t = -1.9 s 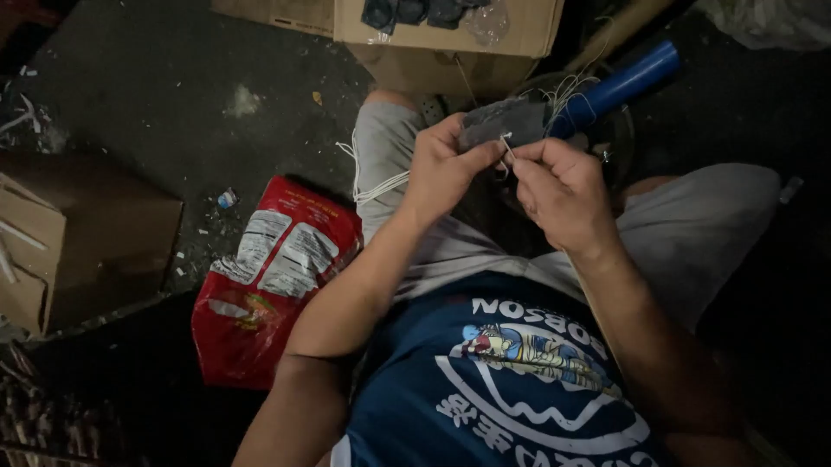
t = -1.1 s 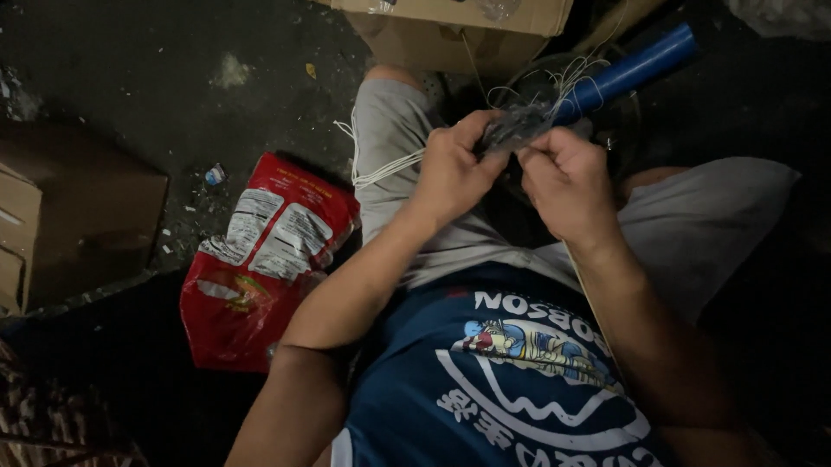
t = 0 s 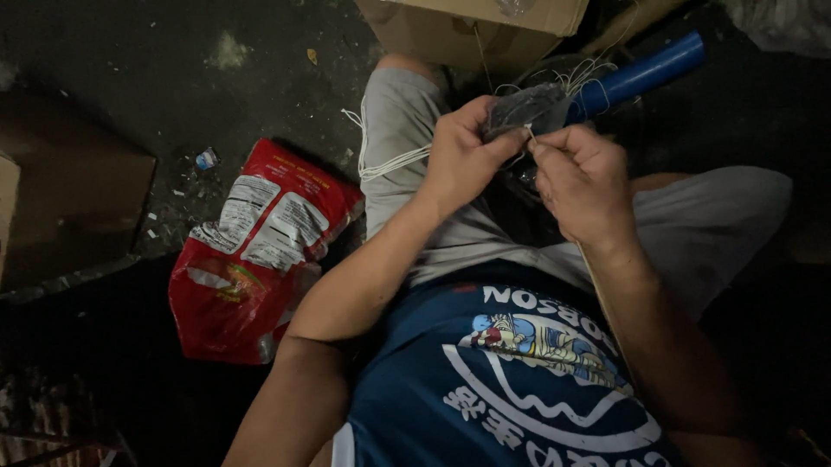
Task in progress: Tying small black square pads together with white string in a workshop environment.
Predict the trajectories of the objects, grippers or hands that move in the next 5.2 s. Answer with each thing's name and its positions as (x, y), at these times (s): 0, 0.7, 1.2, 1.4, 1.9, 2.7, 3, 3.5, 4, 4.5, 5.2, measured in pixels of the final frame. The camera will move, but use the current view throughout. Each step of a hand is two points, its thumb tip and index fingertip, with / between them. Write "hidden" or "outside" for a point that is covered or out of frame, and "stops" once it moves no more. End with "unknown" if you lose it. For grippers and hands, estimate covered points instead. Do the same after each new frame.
left hand: (520, 130)/(519, 114) (519, 138)/(523, 112) (507, 131)/(509, 118) (510, 130)/(511, 120) (514, 138)/(521, 113) (517, 130)/(510, 126) (514, 136)/(520, 124) (513, 141)/(520, 113) (515, 135)/(505, 132) (515, 147)/(520, 132) (509, 133)/(501, 129)
right hand: (542, 145)/(531, 139) (543, 145)/(533, 139) (536, 152)/(525, 148) (537, 148)/(526, 145) (533, 145)/(522, 147) (537, 145)/(525, 143) (539, 146)/(527, 148) (532, 149)/(527, 147) (530, 149)/(526, 162) (528, 144)/(528, 158) (529, 155)/(521, 164)

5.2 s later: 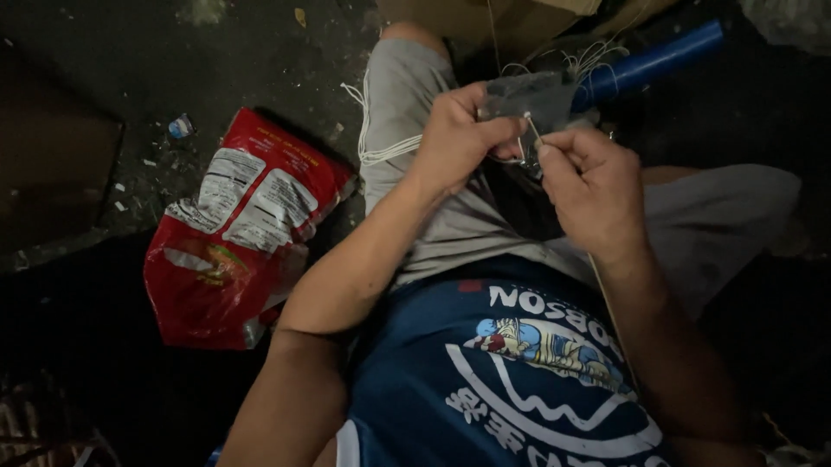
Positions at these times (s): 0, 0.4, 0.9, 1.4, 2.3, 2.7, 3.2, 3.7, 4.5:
black square pad in plastic wrap: (527, 101) (534, 105) (544, 128) (528, 107) (544, 117) (539, 128) (555, 135) (518, 104) (490, 131)
white string: (532, 127) (536, 130) (542, 150) (536, 130) (538, 146) (579, 97) (558, 83) (543, 73) (513, 140)
left hand: (525, 124)/(516, 119) (529, 130)/(523, 121) (530, 146)/(540, 127) (517, 131)/(513, 126) (518, 133)/(523, 94) (490, 119)/(535, 118) (541, 141)/(548, 97) (529, 98)/(531, 91) (508, 123)/(514, 126)
right hand: (545, 149)/(536, 158) (544, 147)/(537, 158) (551, 141)/(535, 144) (549, 148)/(540, 157) (546, 147)/(536, 151) (625, 107)/(618, 89) unknown

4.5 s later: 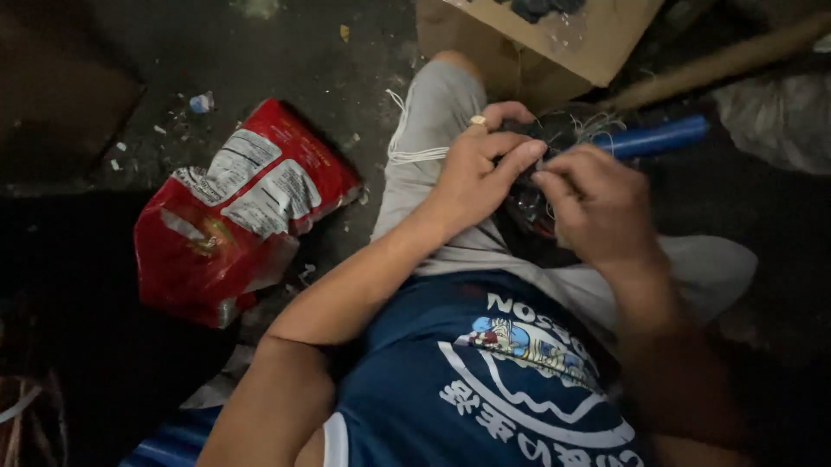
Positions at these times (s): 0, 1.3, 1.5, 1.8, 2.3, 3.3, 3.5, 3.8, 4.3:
black square pad in plastic wrap: (522, 153) (523, 182) (525, 188) (537, 172) (530, 177) (529, 175) (536, 179) (530, 169) (540, 186)
white string: (540, 163) (530, 159) (538, 163) (537, 156) (535, 155) (547, 169) (555, 165) (557, 164) (546, 189)
left hand: (540, 148)/(542, 154) (531, 159)/(532, 163) (539, 169)/(539, 168) (535, 163)/(534, 163) (527, 156)/(528, 157) (544, 164)/(543, 169) (551, 165)/(549, 170) (550, 168)/(547, 171) (544, 185)/(542, 179)
right hand: (541, 169)/(546, 172) (532, 160)/(533, 157) (545, 158)/(540, 161) (553, 172)/(572, 138) (549, 159)/(556, 173) (565, 167)/(557, 168) (572, 163)/(561, 161) (566, 169)/(557, 170) (554, 190)/(554, 186)

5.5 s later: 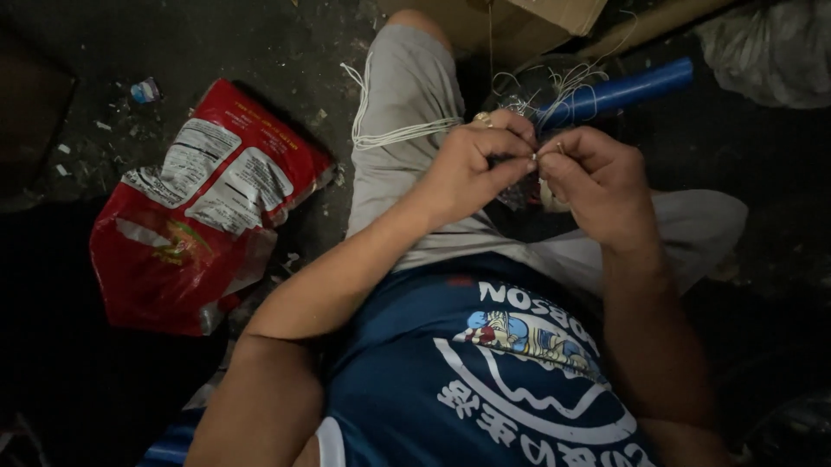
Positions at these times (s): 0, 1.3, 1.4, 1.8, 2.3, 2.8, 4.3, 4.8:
black square pad in plastic wrap: (519, 184) (522, 157) (513, 146) (478, 95) (499, 110) (547, 150) hidden hidden
white string: (536, 156) (515, 133) (499, 208) (523, 177) (671, 176) (598, 150) hidden hidden
left hand: (539, 161)/(539, 158) (516, 151)/(517, 128) (499, 144)/(502, 119) (446, 85)/(443, 66) (486, 115)/(472, 65) (335, 61)/(335, 49) (550, 34)/(554, 45) outside
right hand: (546, 154)/(539, 156) (495, 215)/(491, 177) (496, 213)/(493, 203) (559, 217)/(558, 213) (720, 217)/(712, 221) (642, 152)/(640, 146) outside outside

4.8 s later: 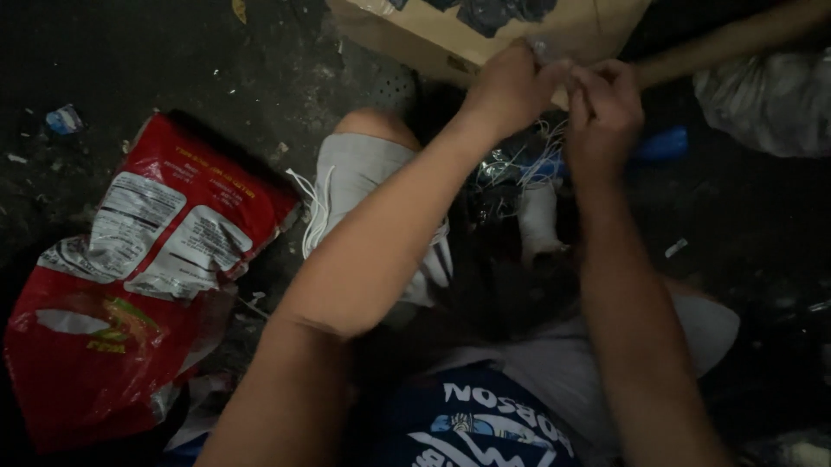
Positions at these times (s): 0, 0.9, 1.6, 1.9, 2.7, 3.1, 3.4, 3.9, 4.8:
clear plastic wrap piece: (553, 62) (587, 55) (553, 51) (556, 54) (560, 61) (567, 55) (560, 33) (594, 53) (576, 219)
black square pad: hidden hidden hidden hidden hidden outside outside (622, 37) (592, 252)
left hand: (562, 63)/(542, 69) (585, 31)/(584, 14) (558, 37)/(547, 8) (564, 38)/(551, 16) (562, 45)/(556, 23) (564, 41)/(565, 18) (554, 17)/(549, 1) (571, 68)/(561, 64) (574, 242)/(558, 203)
right hand: (577, 83)/(572, 75) (601, 56)/(603, 49) (594, 2)/(593, 22) outside unknown

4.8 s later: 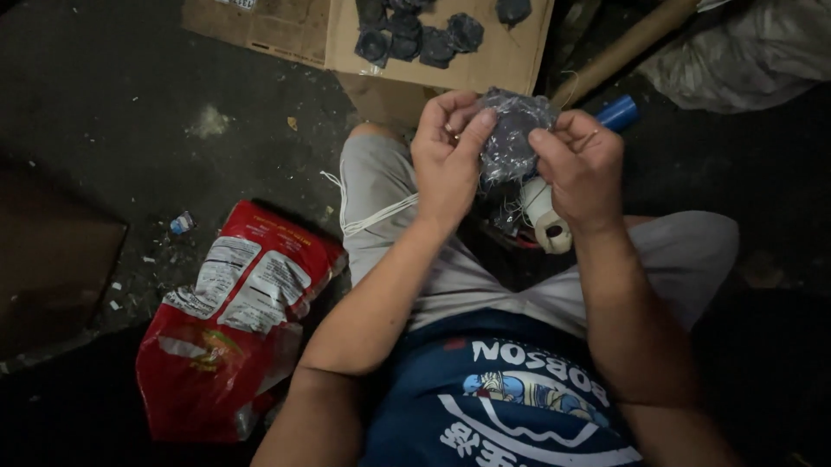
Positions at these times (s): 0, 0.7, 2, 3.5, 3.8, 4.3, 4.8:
clear plastic wrap piece: (512, 134) (495, 157) (382, 169) (459, 187) (438, 175) (351, 156) (373, 150)
black square pad: (514, 135) (496, 158) (383, 169) (461, 188) (439, 176) (352, 157) (375, 152)
white string: hidden hidden (400, 208) (505, 158) (502, 154) (505, 120) (556, 103)
left hand: (483, 114)/(469, 98) (497, 169)/(477, 141) (376, 171)/(366, 167) (451, 196)/(451, 171) (422, 185)/(419, 154) (343, 160)/(332, 151) (366, 153)/(357, 142)
right hand: (531, 130)/(536, 131) (501, 143)/(508, 133) (429, 200)/(430, 199) (524, 160)/(520, 155) (544, 156)/(543, 152) (646, 104)/(638, 104) (729, 77)/(735, 82)

